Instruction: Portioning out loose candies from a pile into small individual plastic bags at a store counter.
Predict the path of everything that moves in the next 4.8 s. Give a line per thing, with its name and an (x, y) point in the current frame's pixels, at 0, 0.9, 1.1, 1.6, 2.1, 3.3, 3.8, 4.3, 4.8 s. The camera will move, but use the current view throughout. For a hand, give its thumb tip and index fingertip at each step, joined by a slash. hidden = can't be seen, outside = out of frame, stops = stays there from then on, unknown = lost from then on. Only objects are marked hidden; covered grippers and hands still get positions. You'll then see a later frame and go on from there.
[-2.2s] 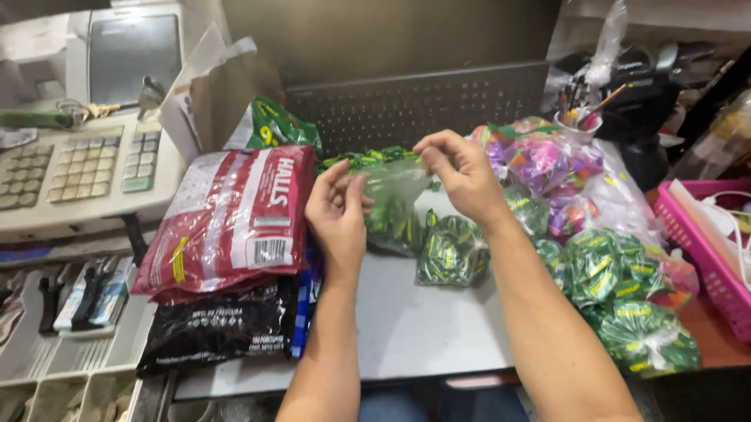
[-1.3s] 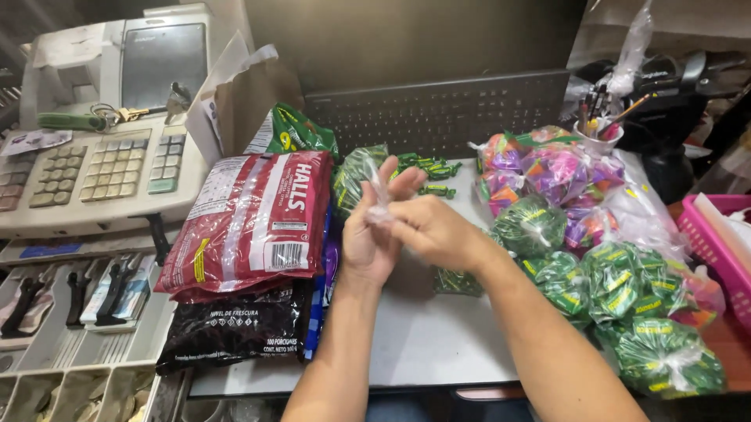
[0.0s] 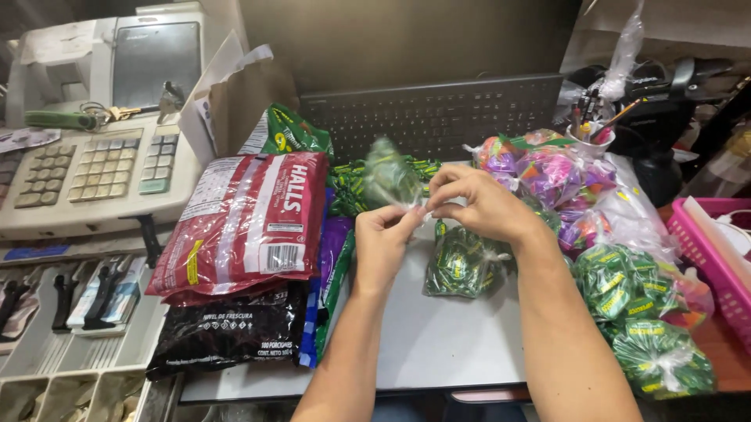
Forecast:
knotted clear bag of green candies: (393, 179) (413, 229) (415, 236) (408, 237) (398, 229) (393, 202) (388, 201) (402, 234) (544, 272)
left hand: (426, 209)/(421, 215) (386, 202)/(396, 197) (390, 202)/(399, 201) (387, 206)/(392, 201) (390, 208)/(388, 207) (372, 187)/(375, 189) (359, 187)/(368, 210) (381, 242)/(361, 224) (504, 287)/(482, 250)
right hand: (430, 214)/(426, 214) (404, 196)/(399, 193) (402, 207)/(397, 200) (395, 212)/(407, 188) (397, 208)/(393, 204) (381, 220)/(383, 190) (377, 217)/(386, 201) (402, 218)/(408, 205) (543, 276)/(571, 244)

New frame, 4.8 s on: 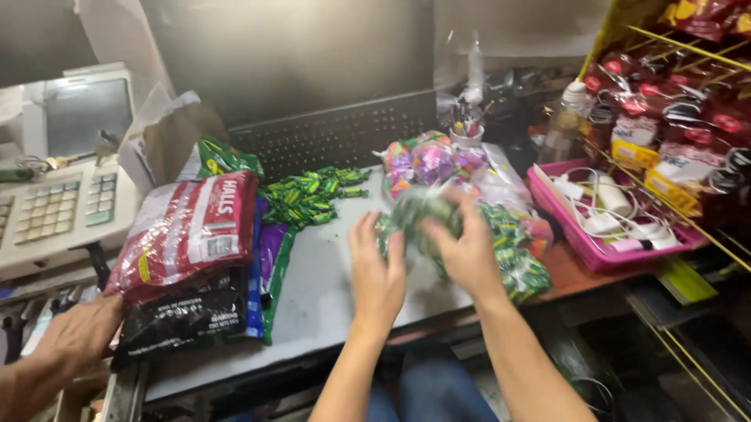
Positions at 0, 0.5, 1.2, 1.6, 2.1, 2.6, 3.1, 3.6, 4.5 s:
knotted clear bag of green candies: (422, 219) (446, 206) (444, 199) stops
small clear plastic bag: hidden hidden (501, 193) (519, 193) (400, 291) (355, 279) (377, 304) (353, 229) (333, 235)
left hand: (397, 235)/(379, 213) (428, 253)/(420, 228) (502, 225)/(505, 213) (500, 205)/(502, 200) (368, 290)/(352, 274) (305, 305)/(279, 300) (362, 308)/(353, 334) (342, 229)/(345, 223) (326, 213)/(320, 191)
right hand: (426, 224)/(441, 198) (444, 244)/(440, 217) (508, 197)/(505, 192) (521, 163)/(513, 153) (425, 307)/(414, 284) (426, 275)/(422, 246) (402, 292)/(419, 281) (354, 182)/(351, 165) (324, 209)/(321, 205)

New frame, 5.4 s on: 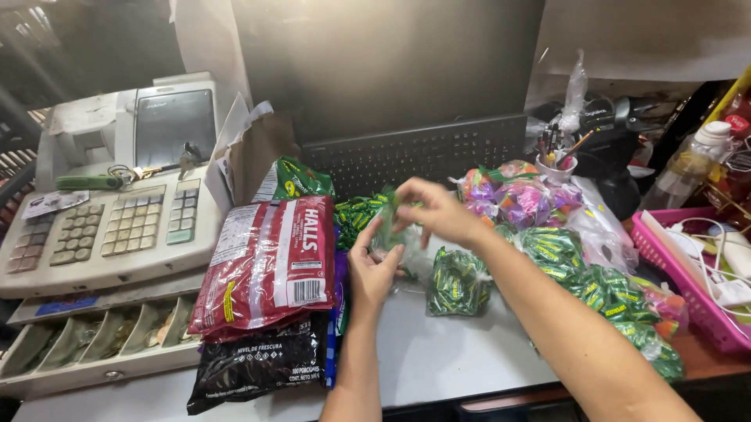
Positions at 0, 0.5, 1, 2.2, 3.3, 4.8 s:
small clear plastic bag: (401, 246) (394, 241) (385, 241) (391, 247) (382, 238) (385, 239)
left hand: (402, 248)/(380, 216) (399, 245)/(365, 210) stops
right hand: (393, 213)/(389, 203) (429, 227)/(424, 225) (394, 221)/(382, 204) (380, 221)/(376, 209) (409, 232)/(399, 218) (391, 207)/(402, 197)

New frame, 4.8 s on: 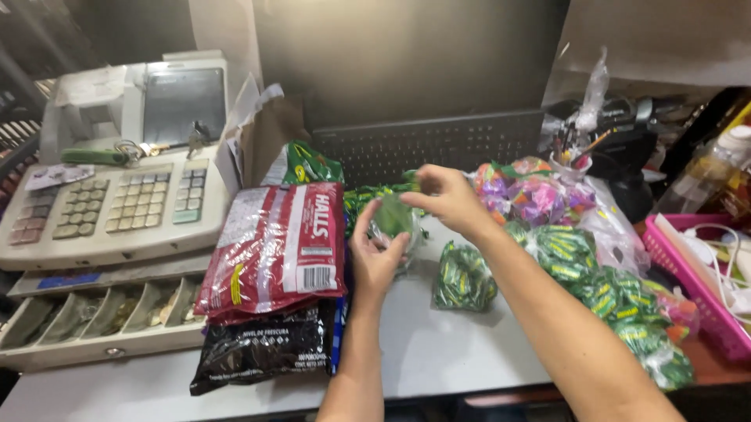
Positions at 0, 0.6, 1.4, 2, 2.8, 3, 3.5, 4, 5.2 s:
knotted clear bag of green candies: (464, 279) (464, 279) (464, 279) (464, 279) (464, 279) (464, 279) (468, 288) (548, 264) (558, 261)
small clear plastic bag: (394, 230) (389, 231) (392, 236) (391, 236) (410, 262) (415, 273) (405, 256) (402, 250) (408, 244)
pile of loose green wrapped candies: (370, 196) (370, 196) (370, 196) (370, 196) (368, 209) (374, 206) (404, 201) stops
left hand: (407, 233)/(372, 194) (398, 235)/(364, 198) (389, 235)/(364, 200) (392, 236)/(366, 199) (447, 301)/(460, 280) (441, 300)/(451, 283) (386, 237)/(387, 215) (399, 236)/(391, 201) (405, 239)/(390, 199)
right hand: (402, 198)/(414, 189) (426, 206)/(426, 191) (428, 223)/(427, 217) (421, 221)/(415, 209) (367, 251)/(357, 213) (368, 243)/(354, 222) (430, 278)/(435, 262) (507, 282)/(489, 265) (455, 223)/(463, 211)

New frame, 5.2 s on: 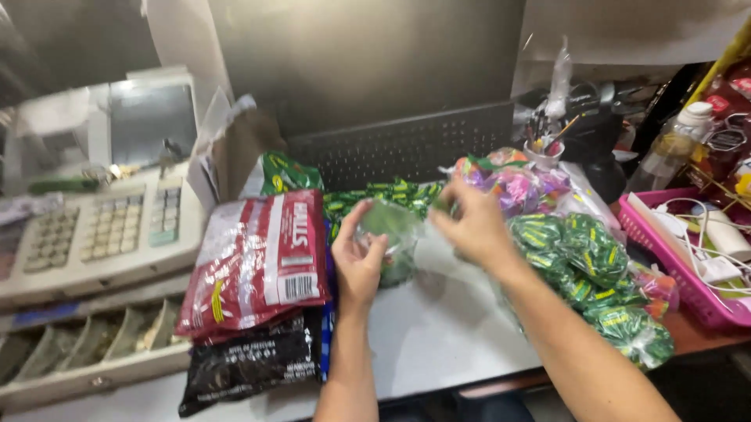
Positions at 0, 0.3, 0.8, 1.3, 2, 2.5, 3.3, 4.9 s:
small clear plastic bag: (391, 243) (394, 244) (377, 234) (390, 227) (382, 246) stops
left hand: (386, 238)/(367, 199) (385, 240)/(370, 197) (372, 237)/(347, 201) (383, 239)/(365, 202) (432, 372)/(443, 385) (440, 395)/(469, 389) outside (377, 359)/(381, 334)
right hand: (434, 218)/(441, 205) (419, 207)/(421, 193) (441, 295)/(450, 273) (406, 295)/(402, 266) (456, 292)/(443, 285) (413, 362)/(403, 304) outside (403, 171)/(395, 160)

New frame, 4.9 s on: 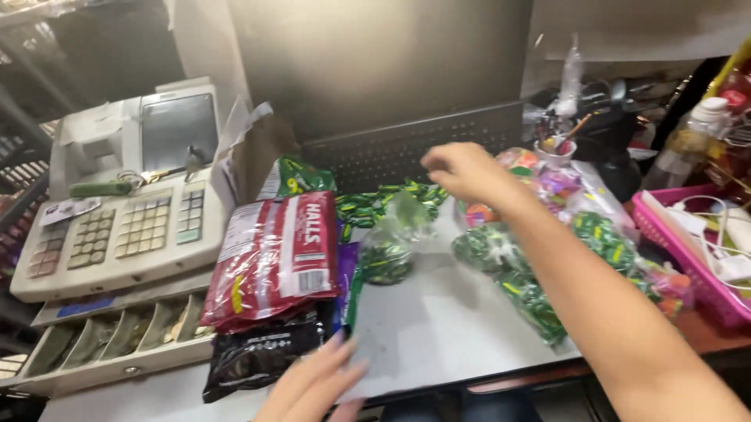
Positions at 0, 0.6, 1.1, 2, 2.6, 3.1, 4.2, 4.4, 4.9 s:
small clear plastic bag: (390, 244) (425, 227) (421, 229) (424, 249) (439, 259) (434, 268) (431, 279) stops
left hand: (398, 363)/(400, 340) (413, 225)/(416, 195) (408, 207)/(409, 180) (414, 240)/(401, 212) (435, 260)/(424, 217) (420, 271)/(409, 228) (417, 293)/(400, 254) (411, 286)/(393, 251) (418, 292)/(395, 252)
right hand: (430, 183)/(422, 173) (446, 183)/(445, 186) (433, 191)/(424, 200) (414, 219)/(396, 202) (441, 192)/(439, 194) (433, 205)/(428, 199) (408, 243)/(404, 233) (404, 214)/(403, 214) (373, 225)/(368, 197)

